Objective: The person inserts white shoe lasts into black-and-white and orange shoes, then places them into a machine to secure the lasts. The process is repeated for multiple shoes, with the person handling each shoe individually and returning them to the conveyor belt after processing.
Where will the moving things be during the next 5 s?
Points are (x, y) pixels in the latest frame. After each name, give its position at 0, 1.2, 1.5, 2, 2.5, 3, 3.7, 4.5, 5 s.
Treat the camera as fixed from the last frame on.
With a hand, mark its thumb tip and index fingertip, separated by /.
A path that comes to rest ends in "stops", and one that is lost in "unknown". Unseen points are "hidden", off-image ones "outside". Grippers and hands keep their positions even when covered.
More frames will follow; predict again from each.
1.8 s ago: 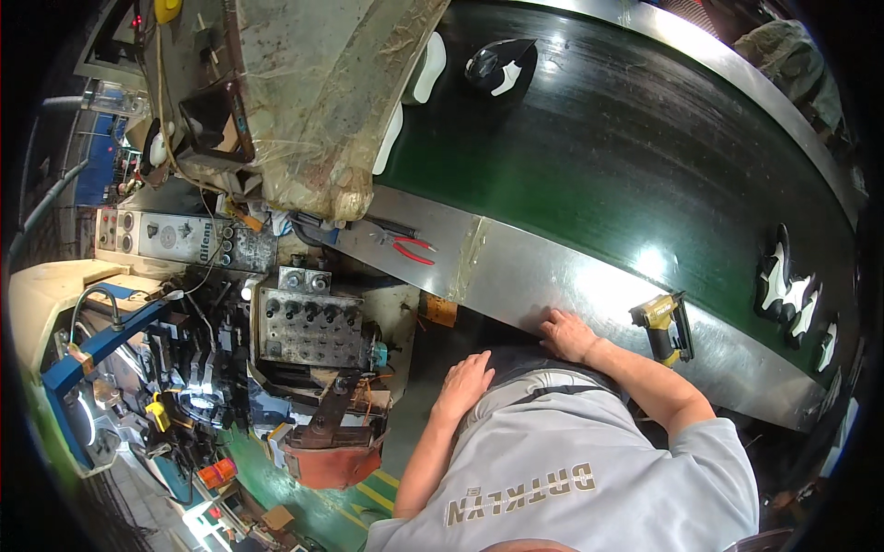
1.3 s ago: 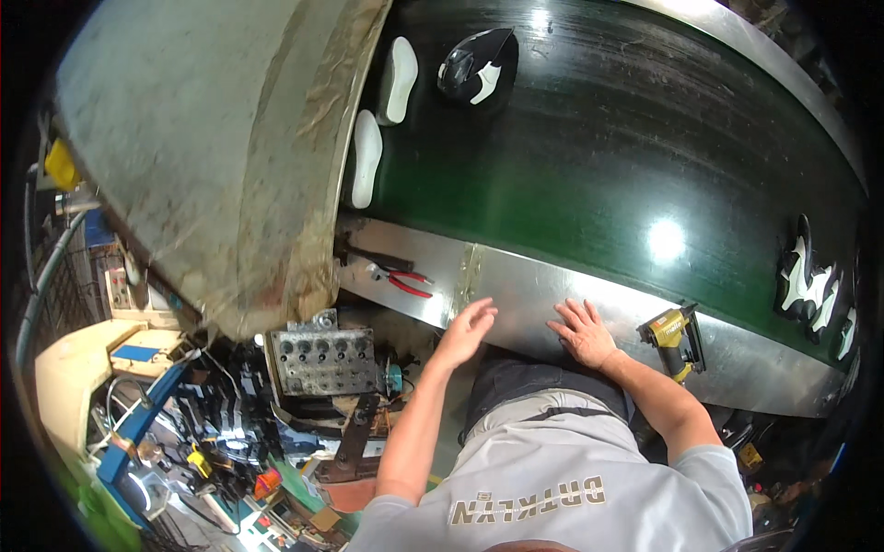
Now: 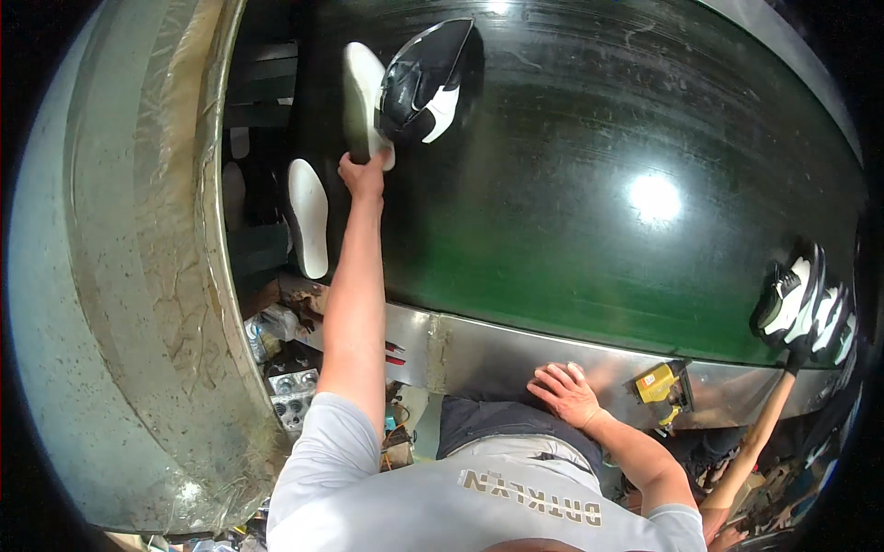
green shoe last with white insole: (365, 102) (484, 375) (460, 412) (450, 459) (469, 415) (469, 428) (447, 530) outside (301, 526)
black-and-white shoe upper: (428, 83) (558, 211) (537, 307) (485, 384) (490, 357) (490, 366) (455, 449) (326, 495) (289, 470)
left hand: (386, 150)/(351, 154) (494, 404)/(462, 390) (477, 417)/(484, 390) (422, 436)/(438, 433) (471, 416)/(463, 389) (464, 450)/(455, 409) (399, 471)/(418, 471) (306, 535)/(302, 523) (281, 511)/(278, 503)
right hand: (551, 403)/(533, 388) (547, 251)/(549, 241) (553, 365)/(537, 344) (531, 326)/(517, 327) (511, 303)/(513, 290) (512, 295)/(509, 287) (371, 423)/(384, 419) (275, 507)/(284, 509) (261, 489)/(266, 492)

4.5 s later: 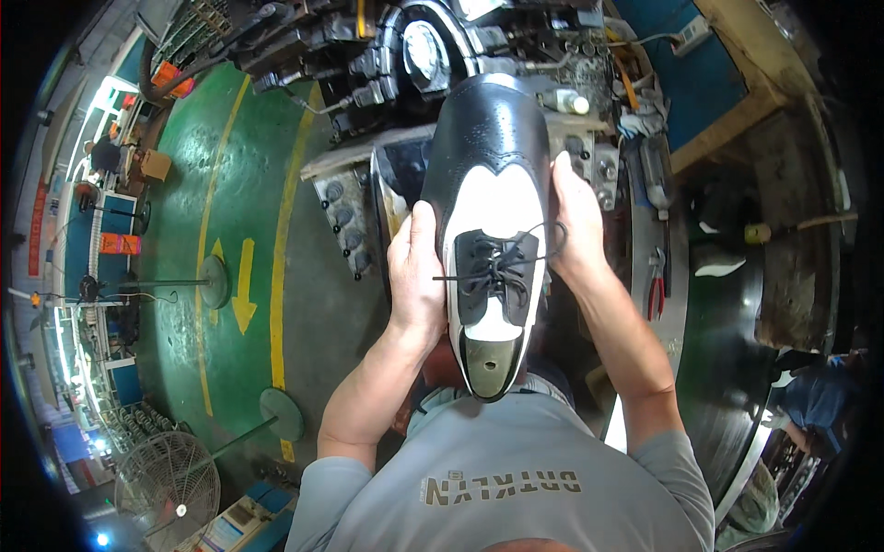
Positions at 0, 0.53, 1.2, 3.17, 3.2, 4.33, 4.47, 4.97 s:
green shoe last with white insole: (489, 362) (433, 167) (432, 155) (436, 157) (435, 156) (441, 169) (440, 166) (432, 165)
black-and-white shoe upper: (490, 235) (431, 101) (431, 95) (431, 98) (430, 98) (438, 102) (437, 100) (431, 94)
left hand: (418, 203)/(461, 195) (382, 101)/(414, 101) (383, 91)/(412, 91) (390, 101)/(412, 98) (389, 101)/(412, 97) (391, 110)/(410, 100) (392, 112)/(413, 103) (395, 138)/(442, 141)
right hand: (564, 156)/(527, 164) (495, 83)/(474, 88) (490, 79)/(473, 84) (488, 85)/(464, 84) (488, 85)/(464, 84) (489, 98)/(478, 97) (486, 92)/(470, 93) (480, 81)/(453, 92)

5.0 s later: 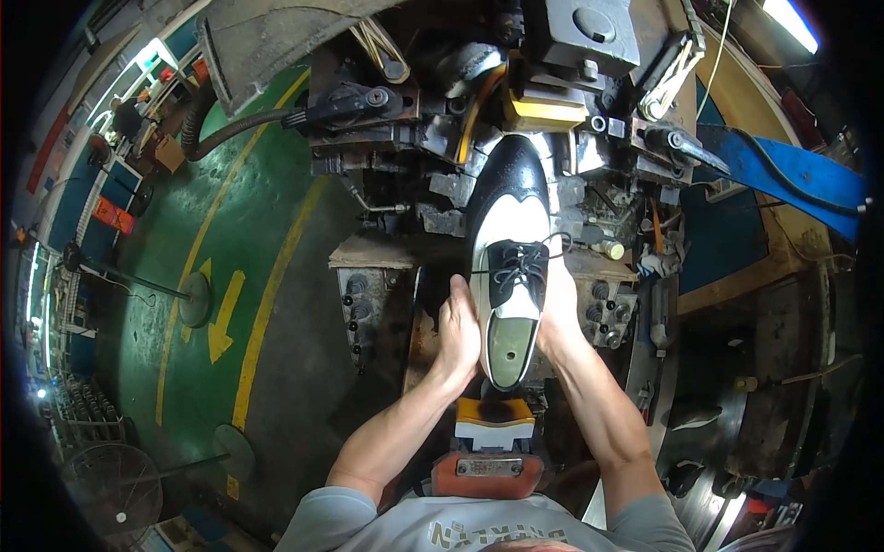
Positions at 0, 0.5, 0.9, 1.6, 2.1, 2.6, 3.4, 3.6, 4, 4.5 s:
green shoe last with white insole: (693, 415) (693, 415) (693, 415) (693, 415) (693, 415) (693, 415) (693, 415) (693, 415) (691, 432) (679, 486)
black-and-white shoe upper: hidden hidden (683, 484) (683, 484) (683, 484) (683, 484) (687, 493) (669, 510) (670, 510) (643, 494)
left hand: (453, 276)/(496, 287) (358, 310)/(357, 301) (362, 351)/(348, 336) (380, 374)/(384, 367) (366, 410)/(377, 413) (417, 451)/(417, 457) (642, 491)/(637, 489) (662, 512)/(674, 495) (659, 516)/(658, 505) (636, 495)/(634, 481)
right hand: (551, 238)/(520, 238) (607, 302)/(606, 294) (607, 340)/(606, 338) (553, 422)/(554, 418) (534, 444)/(529, 444) (571, 489)/(565, 487) (666, 499)/(671, 498) (674, 501)/(668, 503) (684, 439)/(674, 449) (647, 498)/(656, 490)

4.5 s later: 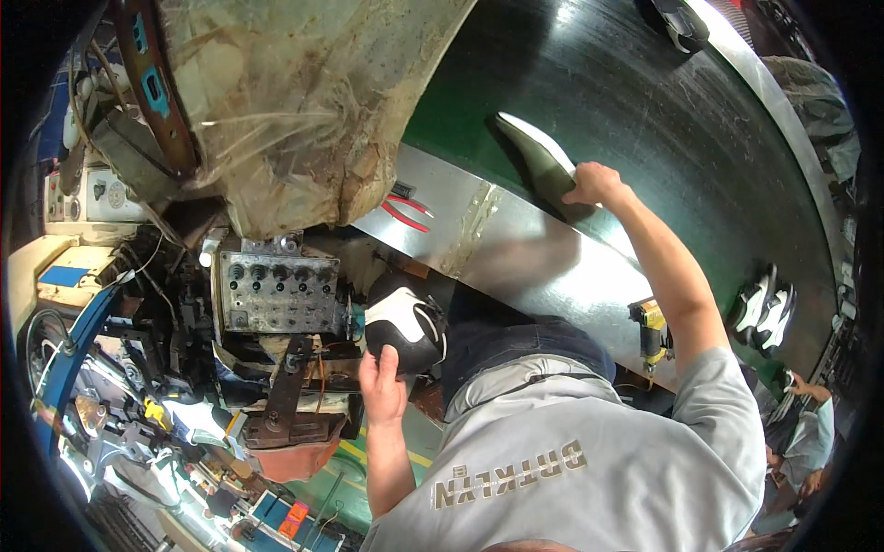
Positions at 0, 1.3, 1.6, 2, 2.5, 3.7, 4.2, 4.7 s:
green shoe last with white insole: (544, 163) (490, 307) (484, 315) (486, 330) (472, 423) (220, 449) (212, 430) (215, 428)
black-and-white shoe upper: (405, 328) (552, 266) (544, 267) (524, 266) (457, 345) (199, 410) (194, 393) (196, 388)
left hand: (387, 348)/(388, 325) (466, 280)/(489, 267) (456, 282)/(474, 265) (439, 304)/(453, 292) (412, 337)/(433, 338) (199, 423)/(198, 410) (194, 409)/(193, 395) (195, 406)/(193, 392)
right hand: (562, 197)/(571, 167) (624, 220)/(612, 211) (651, 212)/(613, 198) (599, 192)/(584, 184) (450, 235)/(443, 240) (180, 383)/(188, 390) (177, 367)/(182, 373) (182, 359)/(186, 366)

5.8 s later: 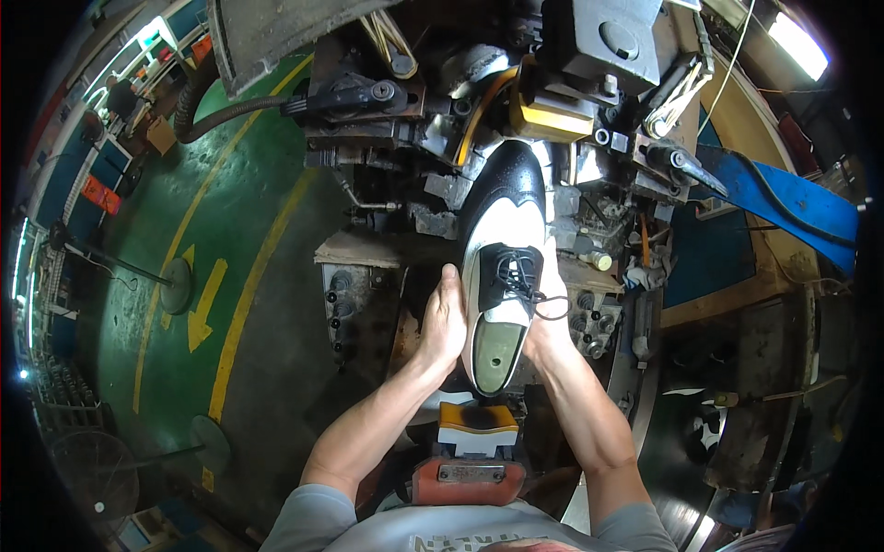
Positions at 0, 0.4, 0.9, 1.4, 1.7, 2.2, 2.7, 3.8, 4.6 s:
black-and-white shoe upper: hidden (414, 420) (414, 420) (415, 418) (416, 416) (417, 414) (304, 446) (626, 549) outside
green shoe last with white insole: (497, 355) (503, 356) (503, 356) (503, 356) (503, 356) (503, 356) (503, 356) hidden (445, 291)
left hand: (447, 267)/(486, 276) (341, 301)/(336, 291) (324, 348)/(308, 337) (431, 416)/(424, 385) (433, 434)/(432, 401) (411, 445)/(405, 404) (265, 479)/(319, 415) (535, 446)/(540, 412) (506, 303)/(444, 230)
right hand: (549, 244)/(511, 238) (563, 291)/(539, 285) (577, 364)/(563, 360) (572, 441)/(567, 424) (510, 466)/(523, 450) (512, 459)/(522, 449) (516, 465)/(526, 450) (632, 549)/(629, 546) (573, 495)/(571, 488)

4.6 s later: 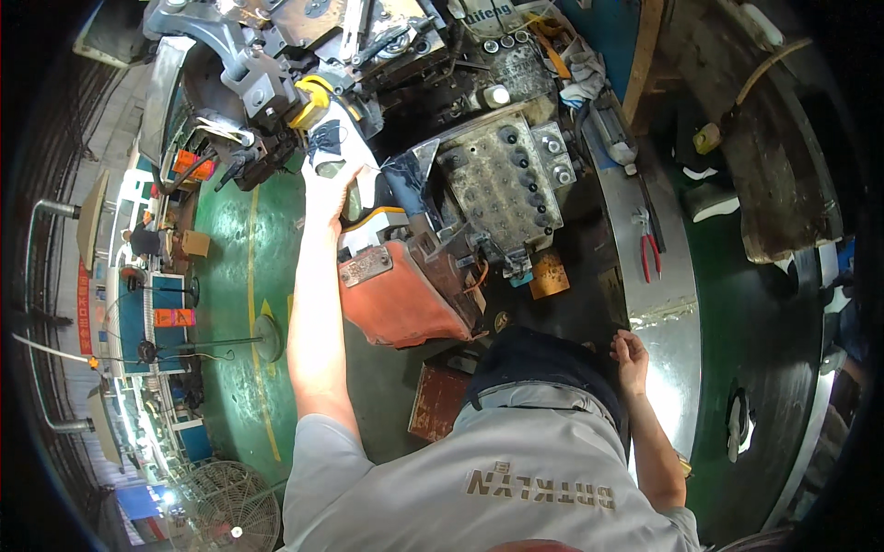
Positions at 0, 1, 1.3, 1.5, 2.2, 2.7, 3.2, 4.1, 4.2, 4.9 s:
green shoe last with white insole: (340, 186) (489, 271) (550, 365) (619, 353) hidden hidden hidden hidden hidden hidden
black-and-white shoe upper: (336, 149) (474, 264) (615, 300) (670, 341) (755, 382) stops
black-and-white shoe upper: (776, 239) (776, 239) (776, 239) (776, 239) (776, 239) (731, 313) (663, 348) (621, 322) (651, 318) (673, 369)
green shoe last with white insole: (713, 206) (713, 206) (713, 206) (713, 206) (713, 206) (713, 206) (723, 240) (736, 307) (746, 344) (674, 362)
left hand: (363, 166)/(319, 153) (419, 321)/(509, 270) (565, 340)/(577, 310) (595, 353)/(603, 332) (624, 366)/(632, 348) (662, 352)/(666, 330) (666, 360)/(667, 351) (635, 351)/(624, 347) (642, 347)/(636, 352) (669, 328)/(679, 334)
right hand: (619, 340)/(618, 333) (600, 333)/(597, 316) (581, 373)/(610, 314) (648, 370)/(639, 353) (692, 366)/(691, 360) (732, 318)/(736, 320) (720, 241)/(723, 240) (727, 315)/(739, 304) (747, 332)/(760, 324) (743, 386)/(744, 374)

